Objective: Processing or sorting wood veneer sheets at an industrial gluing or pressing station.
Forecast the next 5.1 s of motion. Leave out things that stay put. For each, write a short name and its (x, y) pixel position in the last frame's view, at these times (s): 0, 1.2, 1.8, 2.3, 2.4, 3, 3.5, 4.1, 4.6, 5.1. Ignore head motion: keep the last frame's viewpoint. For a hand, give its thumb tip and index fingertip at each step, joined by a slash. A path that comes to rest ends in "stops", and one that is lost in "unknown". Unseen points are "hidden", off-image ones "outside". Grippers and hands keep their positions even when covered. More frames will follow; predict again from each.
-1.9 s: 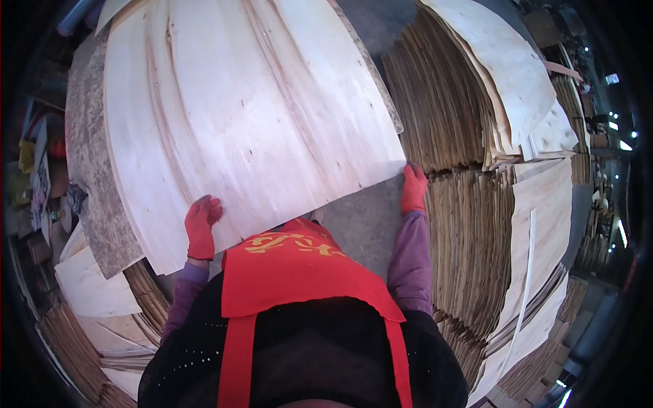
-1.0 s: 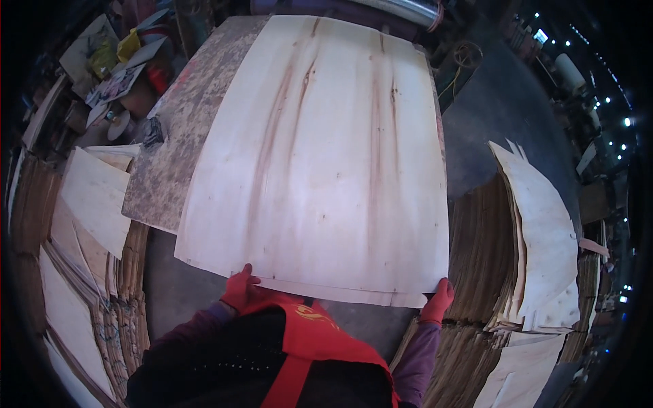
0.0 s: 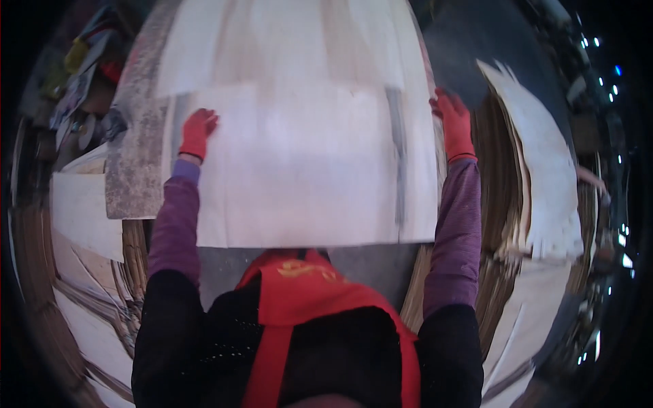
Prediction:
pale veneer sheet with gray stripes: (301, 153) (287, 81) (273, 58) (296, 17) (264, 5) (264, 5) hidden hidden hidden hidden
left hand: (201, 112)/(205, 110) (174, 231)/(180, 232) (169, 194)/(176, 202) (166, 119)/(159, 122) (177, 126)/(163, 122) (236, 184)/(217, 167) (237, 181)/(217, 163) (138, 124)/(117, 121) (138, 127)/(118, 119) (141, 130)/(117, 126)
right hand: (441, 97)/(437, 90) (434, 227)/(428, 232) (431, 184)/(424, 190) (404, 107)/(409, 102) (397, 112)/(407, 104) (356, 190)/(366, 177) (357, 187)/(371, 170) (356, 189)/(379, 171) unknown

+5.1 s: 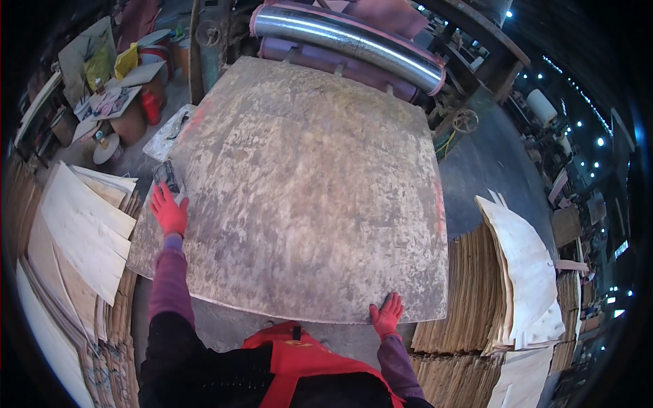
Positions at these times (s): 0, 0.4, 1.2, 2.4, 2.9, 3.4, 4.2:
left hand: (185, 202)/(163, 184) (260, 295)/(240, 271) (273, 300)/(251, 267) outside (181, 367)/(178, 361) (114, 317)/(115, 321) (85, 267)/(89, 274)
right hand: (371, 307)/(392, 294) (368, 307)/(390, 294) (371, 310)/(383, 294) (339, 306)/(359, 283) (342, 294)/(360, 286) (250, 339)/(255, 326) (139, 267)/(143, 267)

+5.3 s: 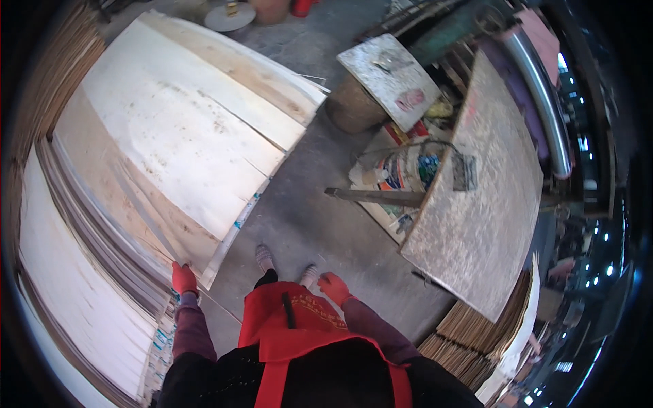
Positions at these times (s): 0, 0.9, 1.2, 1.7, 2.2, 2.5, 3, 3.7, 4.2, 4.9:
long thin veneer strip: (148, 219) (327, 292) (369, 271) (376, 256) (382, 242) (385, 235) stops
left hand: (184, 265)/(177, 263) (339, 305)/(350, 292) (389, 279)/(405, 269) (417, 253)/(434, 241) (416, 249)/(433, 239) (419, 240)/(440, 237) (426, 235)/(441, 236) (434, 249)/(448, 237) (442, 250)/(457, 241) (443, 248)/(457, 237)
right hand: (319, 280)/(321, 278) (377, 309)/(369, 311) (405, 301)/(397, 298) (307, 298)/(304, 298) (276, 273)/(274, 273) (260, 261)/(259, 263) (259, 262)/(260, 265) (277, 278)/(279, 282) (265, 270)/(272, 279) (268, 255)/(267, 259)

